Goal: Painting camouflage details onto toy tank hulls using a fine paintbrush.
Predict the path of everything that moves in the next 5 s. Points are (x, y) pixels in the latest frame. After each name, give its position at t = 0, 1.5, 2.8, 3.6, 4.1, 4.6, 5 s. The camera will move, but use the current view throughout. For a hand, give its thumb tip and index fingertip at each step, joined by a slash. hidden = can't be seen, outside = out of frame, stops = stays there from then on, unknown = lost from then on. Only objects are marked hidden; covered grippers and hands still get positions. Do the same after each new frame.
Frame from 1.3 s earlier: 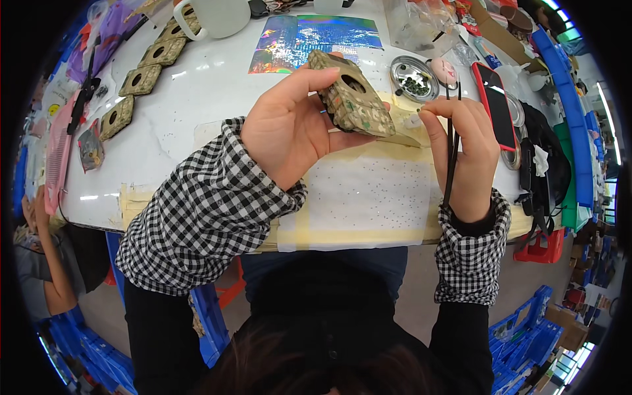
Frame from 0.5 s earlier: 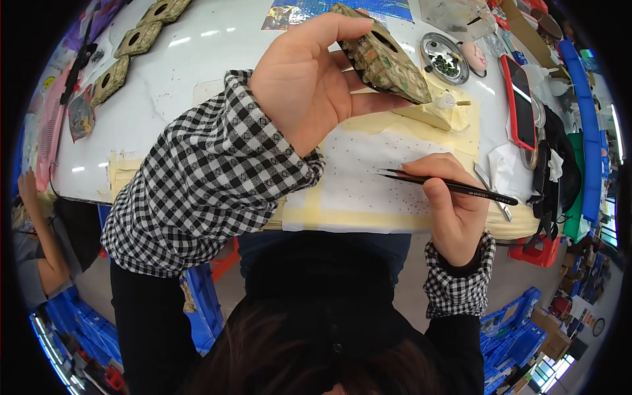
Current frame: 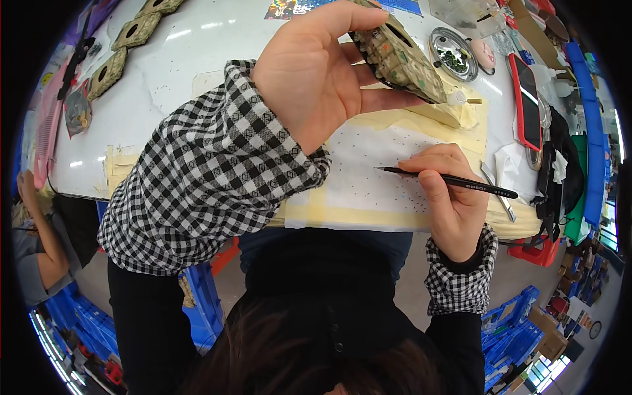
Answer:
black tweezers: (449, 180) (536, 190) hidden (508, 189) stops
left hand: (370, 12)/(420, 35) (375, 16)/(400, 28) unknown
right hand: (416, 174)/(411, 165) (479, 165)/(498, 123) unknown

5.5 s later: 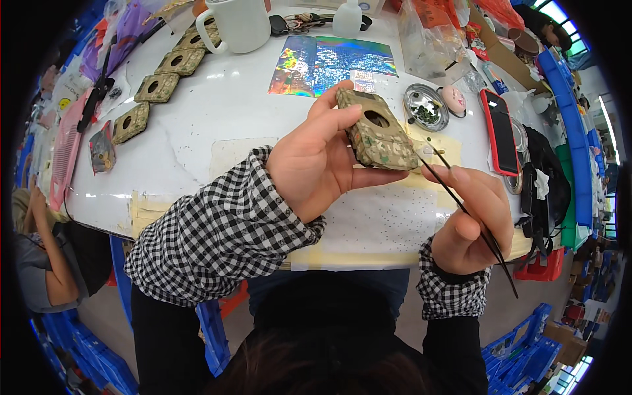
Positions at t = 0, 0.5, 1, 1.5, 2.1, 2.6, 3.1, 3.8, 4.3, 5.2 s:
camouflage toy tank hull: (377, 130) (380, 132) (377, 130) (376, 130) (377, 130) (377, 130) (378, 129) (378, 126) (383, 132) (387, 140)
black tweezers: (475, 217) (477, 212) (452, 213) (449, 214) (450, 215) (450, 215) (450, 215) (495, 213) (503, 211) (457, 225)
left hand: (349, 101)/(364, 88) (355, 104)/(365, 77) stops
right hand: (437, 227)/(453, 172) (444, 213)/(471, 160) (399, 199)/(417, 162) (401, 196)/(417, 160) (402, 196)/(417, 161) (402, 196)/(418, 161) (403, 195)/(418, 160) (472, 208)/(469, 169) (506, 231)/(481, 164) (418, 264)/(437, 177)

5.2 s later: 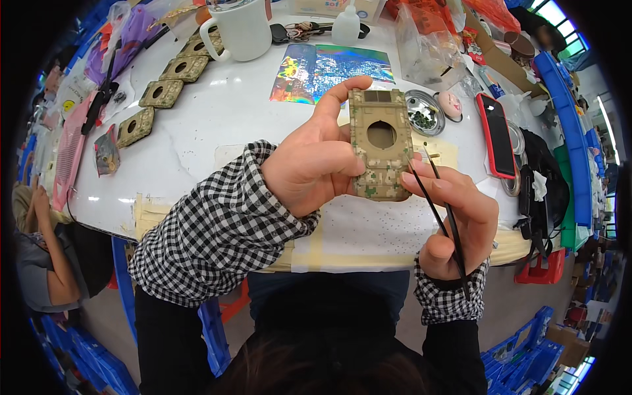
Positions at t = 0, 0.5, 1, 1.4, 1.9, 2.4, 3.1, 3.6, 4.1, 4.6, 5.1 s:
camouflage toy tank hull: (381, 144) (380, 144) (380, 144) (379, 144) (375, 118) (377, 126) (386, 138) (384, 134) (381, 131) (377, 128) (374, 126)
black tweezers: (449, 223) (448, 223) (448, 221) (448, 220) (484, 195) (484, 198) (470, 188) (470, 187) (494, 194) (475, 201) (464, 213)
thin wooden-handled applicator: (433, 156) (433, 156) (433, 156) (433, 156) (433, 156) (451, 155) (425, 151) (426, 150) (461, 150) (427, 158) (427, 158)
right hand: (412, 262)/(429, 178) (410, 261)/(427, 180) (411, 259)/(428, 178) (417, 254)/(431, 177) (463, 160)/(461, 151) (463, 159)/(470, 152) (432, 151)/(441, 140) (431, 149)/(438, 141) (475, 152)/(478, 151) (452, 183)/(473, 151) (443, 214)/(443, 209)

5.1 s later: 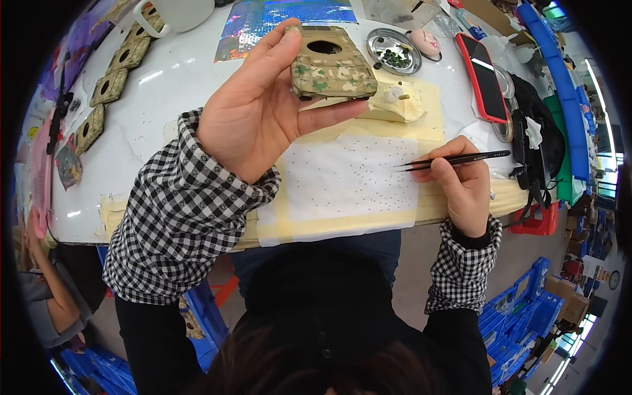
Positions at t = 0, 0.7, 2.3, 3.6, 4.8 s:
camouflage toy tank hull: (330, 62) (331, 64) (332, 64) (323, 73) (324, 74)
black tweezers: (455, 160) (452, 164) (451, 164) (470, 80) (458, 101)
left hand: (279, 33)/(322, 21) (283, 34)/(333, 34) (281, 35)/(335, 38) (277, 30)/(318, 37) (283, 28)/(331, 48)
right hand: (430, 162)/(430, 156) (426, 166)/(427, 164) (425, 165)/(427, 165) (392, 71)/(406, 52) (375, 89)/(384, 62)

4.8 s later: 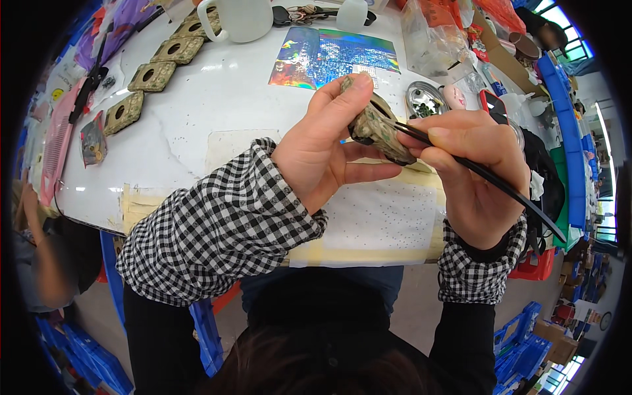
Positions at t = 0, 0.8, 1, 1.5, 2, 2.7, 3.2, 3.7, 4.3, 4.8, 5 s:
right hand: (425, 152)/(438, 134) (422, 151)/(440, 136) (423, 152)/(441, 134) (424, 151)/(440, 134) (426, 153)/(444, 130) (431, 151)/(447, 132) (429, 161)/(447, 141) (428, 165)/(445, 146) (420, 167)/(439, 149) (417, 166)/(436, 150) unknown

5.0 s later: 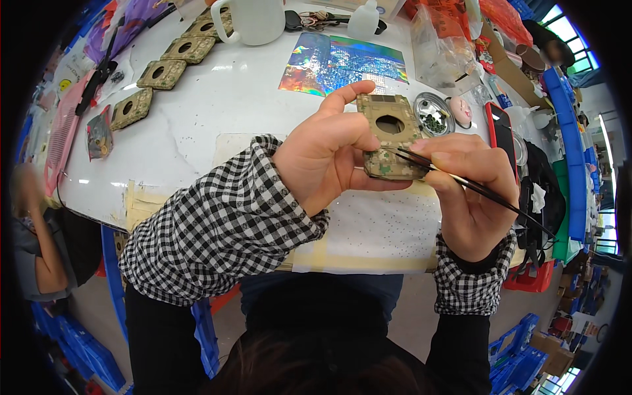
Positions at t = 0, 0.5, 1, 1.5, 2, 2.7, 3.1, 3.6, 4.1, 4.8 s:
camouflage toy tank hull: (392, 136) (392, 136) (392, 135) (390, 137) (391, 142) (395, 148) (395, 149) (387, 138) (382, 135) (380, 133)
black tweezers: (479, 187) (478, 187) (525, 187) (484, 203) (492, 209) (477, 196) (478, 194) (469, 194) (482, 227) (471, 219)
thin wooden-handled applicator: hidden hidden (441, 166) (441, 166) (463, 162) (434, 162) (432, 163) (443, 149) (431, 154) (431, 154)
left hand: (376, 133)/(377, 92) (375, 135)/(376, 90) (374, 132)/(376, 88) (374, 129)/(374, 90) (374, 136)/(375, 96) (381, 143)/(382, 100) (383, 142)/(380, 100) (372, 128)/(372, 88) (366, 121)/(369, 84) (363, 123)/(370, 84)

